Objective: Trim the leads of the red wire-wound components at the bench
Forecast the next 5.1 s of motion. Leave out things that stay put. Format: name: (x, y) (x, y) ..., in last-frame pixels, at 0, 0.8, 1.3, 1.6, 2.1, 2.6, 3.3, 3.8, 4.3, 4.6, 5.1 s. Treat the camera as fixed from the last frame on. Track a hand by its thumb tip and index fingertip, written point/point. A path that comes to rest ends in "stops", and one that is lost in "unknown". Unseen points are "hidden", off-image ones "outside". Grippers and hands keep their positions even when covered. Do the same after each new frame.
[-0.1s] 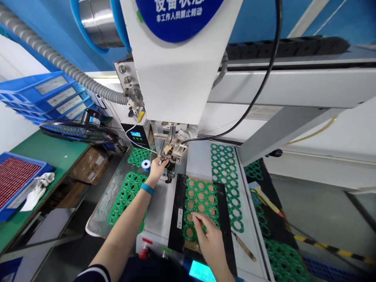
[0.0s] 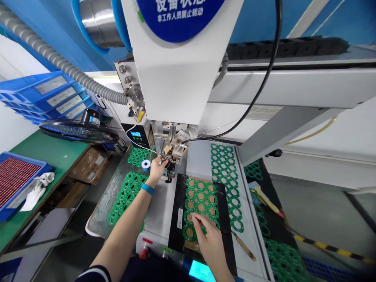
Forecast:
left hand: (168, 158)/(167, 159) (167, 158)/(166, 160) (168, 159)/(167, 159) (168, 159)/(167, 159) (168, 160)/(166, 162) (167, 160)/(166, 160) (168, 158)/(167, 158) (167, 157)/(167, 159) (165, 156)/(166, 157) (166, 155)/(167, 159) (143, 232)/(148, 243)
right hand: (194, 218)/(189, 216) (189, 220)/(184, 217) (190, 226)/(185, 224) (189, 230)/(184, 227) (187, 239)/(182, 236) (186, 245)/(180, 243) (185, 257)/(178, 255) (183, 260)/(177, 258) (184, 265)/(177, 264) outside outside

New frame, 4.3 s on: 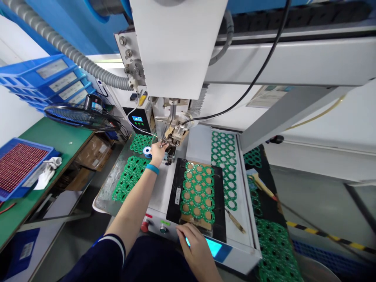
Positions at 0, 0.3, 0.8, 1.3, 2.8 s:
left hand: (167, 141)/(167, 142) (167, 140)/(168, 143) (145, 204)/(149, 214) outside outside
right hand: (180, 231)/(174, 230) (186, 246)/(180, 245) (227, 256)/(230, 259) (225, 254)/(230, 261) (214, 262)/(219, 270)

